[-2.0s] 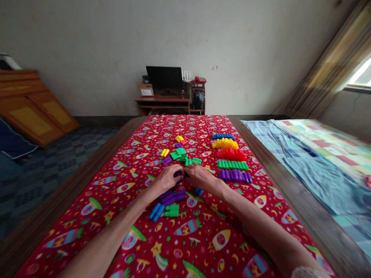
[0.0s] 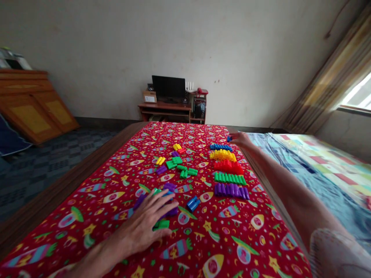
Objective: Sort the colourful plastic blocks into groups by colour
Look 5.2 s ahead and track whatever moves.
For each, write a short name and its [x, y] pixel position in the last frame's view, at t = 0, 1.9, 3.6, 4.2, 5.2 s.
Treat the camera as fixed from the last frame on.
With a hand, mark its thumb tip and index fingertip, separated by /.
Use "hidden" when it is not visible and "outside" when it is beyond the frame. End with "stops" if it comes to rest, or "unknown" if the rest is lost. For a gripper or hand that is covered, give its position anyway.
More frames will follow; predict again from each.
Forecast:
purple plastic block: [170, 188] [170, 188] [170, 188] [181, 195] [236, 191]
left hand: [169, 229]/[177, 205] [173, 188]/[180, 178] [177, 188]/[174, 186] [182, 183]/[183, 183] [171, 188]/[175, 186]

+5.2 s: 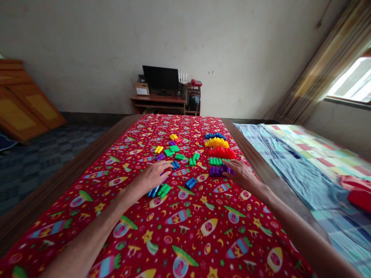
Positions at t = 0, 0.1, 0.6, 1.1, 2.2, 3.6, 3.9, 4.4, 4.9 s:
blue plastic block: [191, 184] [191, 184] [191, 184] hidden [224, 126] hidden hidden hidden hidden
purple plastic block: hidden hidden [161, 178] [161, 178] [165, 170] [160, 162] [160, 160] [178, 181] [220, 168]
left hand: [170, 171]/[174, 170] [169, 171]/[173, 170] [164, 164]/[166, 165] [161, 180]/[164, 168] [169, 170]/[169, 165] [165, 163]/[160, 156] [168, 164]/[166, 156] [178, 182]/[182, 169] [182, 176]/[184, 173]
right hand: [224, 172]/[220, 164] [223, 173]/[220, 164] [217, 168]/[211, 164] unknown

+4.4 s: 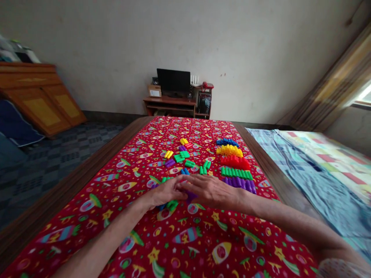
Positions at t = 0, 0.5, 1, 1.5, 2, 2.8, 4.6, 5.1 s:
pair of green plastic blocks: [205, 168] [205, 168] [205, 168] [205, 168] [205, 168] [205, 169] [232, 162] hidden
purple plastic block: [190, 195] [236, 183] [249, 177] [251, 183] hidden hidden hidden hidden
left hand: [190, 195]/[193, 179] [193, 188]/[195, 183] [188, 182]/[190, 180] [184, 181]/[186, 179] [185, 183]/[188, 183] [186, 187]/[190, 184] [170, 200]/[180, 186] [167, 210]/[183, 193]
right hand: [190, 200]/[180, 189] [236, 187]/[227, 177] [250, 183]/[243, 170] [249, 186]/[239, 174] [213, 158]/[215, 163] [206, 167]/[202, 168] [230, 167]/[224, 160] unknown

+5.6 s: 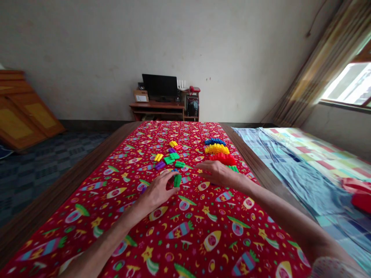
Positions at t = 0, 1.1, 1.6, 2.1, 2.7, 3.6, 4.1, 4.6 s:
blue plastic block: [157, 204] [157, 204] [162, 198] [167, 185] stops
green plastic block: [177, 181] [231, 163] hidden hidden hidden hidden hidden hidden
green plastic block: [180, 164] [180, 164] [180, 164] [180, 164] [184, 167] [233, 167] hidden hidden
green plastic block: [159, 183] [159, 183] [165, 183] [172, 180] [170, 178] [171, 178] [169, 177] [174, 180]
left hand: [180, 187]/[180, 175] [158, 197]/[163, 179] [161, 202]/[167, 184] [170, 187]/[173, 174] [170, 185]/[173, 175] [168, 183]/[173, 174] [168, 182]/[168, 170] [169, 185]/[171, 168]
right hand: [199, 175]/[195, 174] [232, 167]/[229, 163] [229, 169]/[230, 169] [213, 161]/[213, 165] [185, 169]/[183, 167] [237, 168]/[231, 165] [188, 170]/[183, 172] [176, 183]/[172, 181]

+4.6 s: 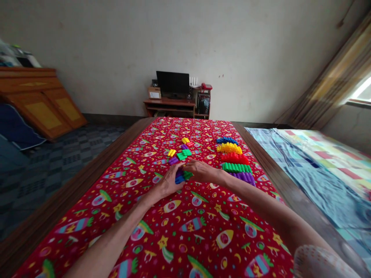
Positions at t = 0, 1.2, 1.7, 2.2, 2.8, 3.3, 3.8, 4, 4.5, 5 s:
green plastic block: [187, 175] [206, 171] [236, 164] hidden hidden hidden hidden hidden hidden hidden
green plastic block: [187, 153] [187, 153] [187, 153] [187, 153] [188, 155] [188, 173] [232, 165] [239, 164] stops
left hand: [181, 180]/[184, 164] [188, 169]/[186, 162] [183, 169]/[184, 169] [176, 170]/[180, 170] [175, 169]/[181, 170] [187, 169]/[188, 170] [195, 176]/[195, 178] [193, 178]/[194, 180] stops
right hand: [188, 179]/[184, 176] [206, 175]/[197, 166] [236, 168]/[229, 160] [215, 155]/[210, 155] [188, 159]/[187, 155] [188, 178]/[181, 170] [229, 170]/[222, 161] [246, 166]/[240, 157] [247, 161]/[241, 155] [241, 167]/[233, 161]

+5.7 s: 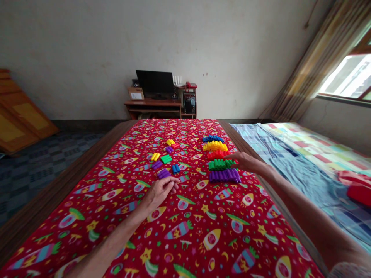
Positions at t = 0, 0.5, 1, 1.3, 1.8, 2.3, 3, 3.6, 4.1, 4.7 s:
blue plastic block: [176, 169] [176, 169] [176, 169] [176, 169] [176, 169] [176, 169] [205, 136] [217, 134] [217, 136] hidden
green plastic block: [166, 159] [166, 159] [165, 160] [191, 154] [221, 162] hidden hidden hidden hidden hidden
left hand: [177, 183]/[179, 184] [166, 176]/[170, 176] [157, 176]/[162, 172] [157, 176]/[164, 174] [156, 177]/[163, 173] [166, 178]/[169, 172] [164, 177]/[166, 171] [162, 178]/[165, 171] stops
right hand: [232, 166]/[223, 162] [207, 155]/[203, 158] [164, 161]/[161, 158] [190, 157]/[181, 149] [226, 162]/[217, 154] [185, 173]/[179, 175] [208, 139]/[199, 133] [219, 136]/[213, 132] [219, 138]/[214, 132] [211, 131]/[206, 129]

